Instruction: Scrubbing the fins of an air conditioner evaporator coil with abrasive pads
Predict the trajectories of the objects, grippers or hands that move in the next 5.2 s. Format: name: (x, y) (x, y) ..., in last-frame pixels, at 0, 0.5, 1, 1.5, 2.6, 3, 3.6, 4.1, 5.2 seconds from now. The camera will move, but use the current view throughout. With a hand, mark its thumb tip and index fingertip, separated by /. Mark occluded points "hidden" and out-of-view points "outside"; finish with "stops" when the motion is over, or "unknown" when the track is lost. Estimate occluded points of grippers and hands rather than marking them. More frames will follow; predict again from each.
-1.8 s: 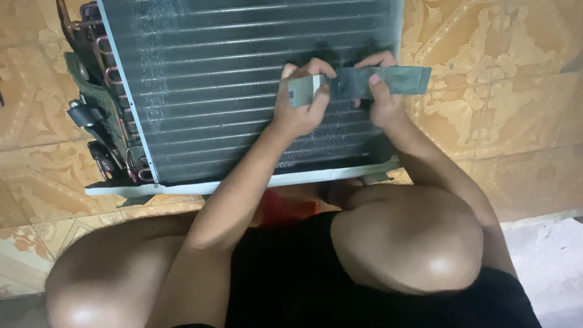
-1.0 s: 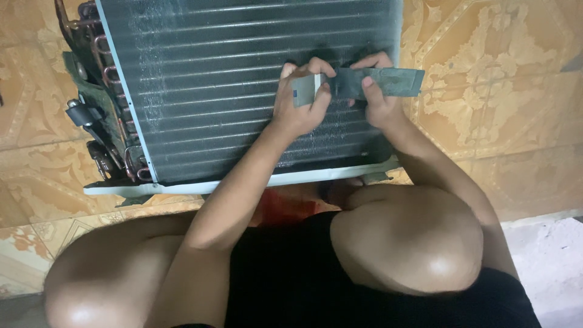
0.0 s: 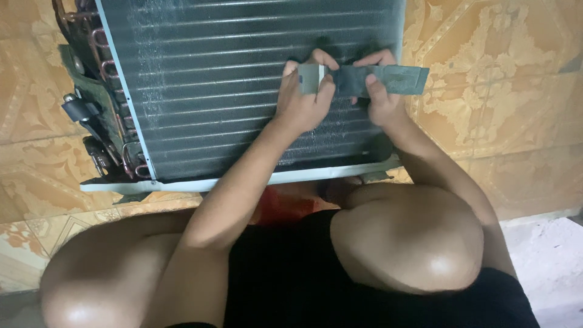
light grey strip with a white band: (313, 79) (313, 81) (314, 83) (315, 85) (316, 83) (315, 83) (317, 81) (317, 83) (299, 76)
long dark grey-green strip: (384, 80) (385, 77) (387, 76) (386, 77) (389, 72) (386, 75) (386, 74) (386, 76) (401, 68)
left hand: (323, 78)/(334, 72) (325, 79)/(335, 69) (327, 81)/(334, 70) (333, 87)/(333, 71) (329, 89)/(335, 67) (329, 87)/(334, 71) (331, 87)/(336, 70) (331, 86)/(337, 70) (317, 81)/(325, 61)
right hand: (369, 74)/(361, 65) (373, 68)/(361, 64) (372, 79)/(362, 63) (370, 84)/(365, 55) (364, 70)/(377, 54) (365, 74)/(370, 58) (360, 77)/(369, 59) (358, 79)/(367, 63) (379, 63)/(380, 48)

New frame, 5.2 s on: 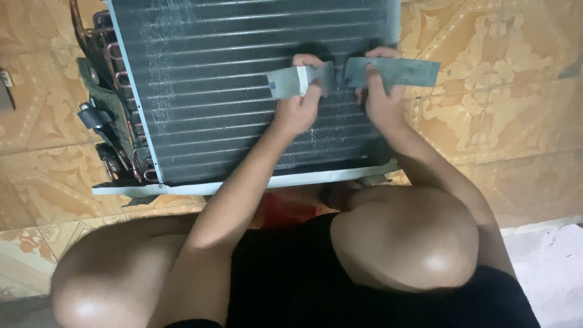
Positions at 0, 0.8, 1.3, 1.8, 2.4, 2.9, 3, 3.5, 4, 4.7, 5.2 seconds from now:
light grey strip with a white band: (296, 81) (311, 85) (312, 85) (311, 87) (314, 86) (316, 80) (318, 77) (314, 78) (306, 80) (313, 86) (314, 84)
long dark grey-green strip: (392, 72) (382, 77) (381, 78) (380, 79) (380, 77) (381, 74) (380, 71) (381, 72) (384, 73) (381, 77) (379, 78)
left hand: (314, 85)/(320, 66) (325, 90)/(334, 74) (331, 90)/(332, 79) (331, 92)/(331, 80) (329, 92)/(331, 73) (332, 86)/(336, 73) (329, 86)/(335, 67) (327, 86)/(335, 73) (324, 88)/(332, 76) (328, 93)/(334, 79) (330, 91)/(334, 75)
right hand: (371, 68)/(372, 54) (359, 78)/(358, 64) (357, 77)/(355, 68) (358, 80)/(356, 69) (360, 82)/(360, 65) (358, 78)/(356, 63) (359, 76)/(356, 61) (358, 77)/(352, 63) (364, 78)/(355, 67) (360, 80)/(354, 66) (357, 80)/(353, 67)

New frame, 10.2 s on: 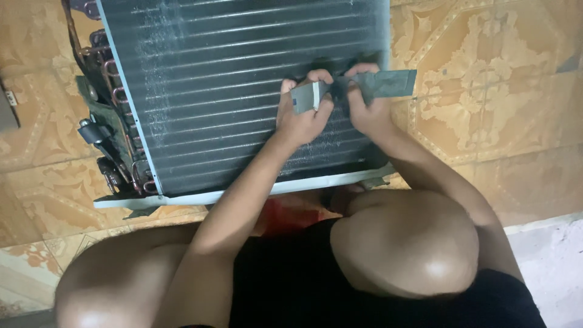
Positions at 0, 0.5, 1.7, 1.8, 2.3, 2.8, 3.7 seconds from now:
light grey strip with a white band: (309, 96) (308, 95) (309, 92) (309, 91) (314, 82) (313, 86) (306, 90)
left hand: (329, 98)/(330, 87) (327, 97)/(328, 87) (325, 91)/(331, 76) (326, 90)/(329, 76) (331, 85)/(335, 78) (326, 89)/(336, 73) (322, 96)/(331, 79)
right hand: (352, 83)/(349, 78) (355, 84)/(350, 78) (353, 81)/(350, 72) (353, 81)/(350, 70) (349, 79)/(347, 70) (351, 78)/(348, 49) (356, 85)/(350, 59)

